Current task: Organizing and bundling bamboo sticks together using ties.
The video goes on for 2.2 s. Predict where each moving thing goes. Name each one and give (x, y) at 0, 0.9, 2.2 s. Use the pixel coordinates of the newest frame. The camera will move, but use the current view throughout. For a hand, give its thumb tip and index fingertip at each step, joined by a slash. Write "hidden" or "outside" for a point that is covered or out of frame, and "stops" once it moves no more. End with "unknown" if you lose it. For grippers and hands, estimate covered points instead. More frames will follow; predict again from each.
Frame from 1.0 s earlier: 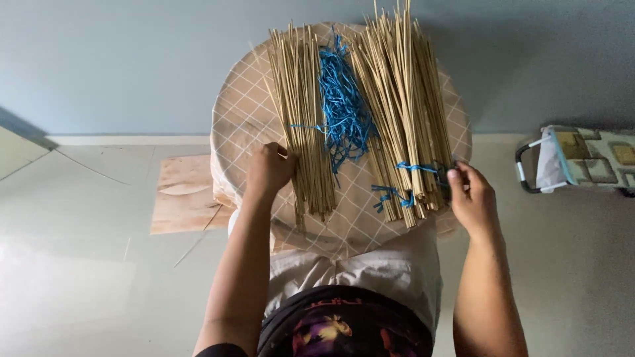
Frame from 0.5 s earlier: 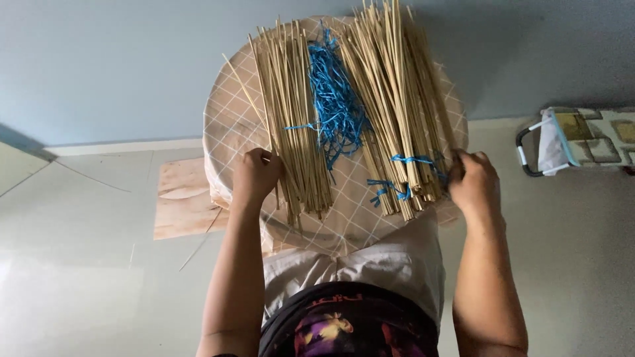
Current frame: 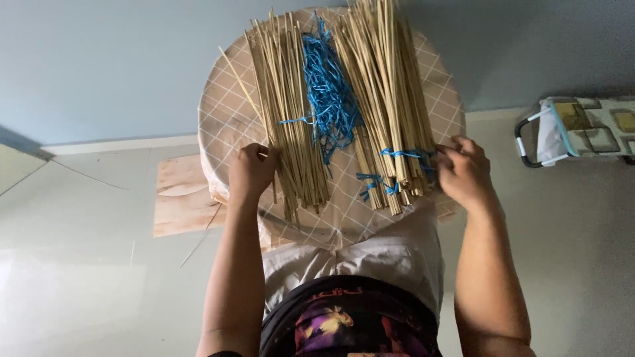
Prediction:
few loose bamboo sticks: (258, 117) (295, 102) (298, 87)
left hand: (275, 155)/(269, 157) (297, 170)/(301, 160) (298, 186)/(308, 184)
right hand: (439, 162)/(439, 147) (375, 189)/(368, 162) (409, 172)/(401, 154)

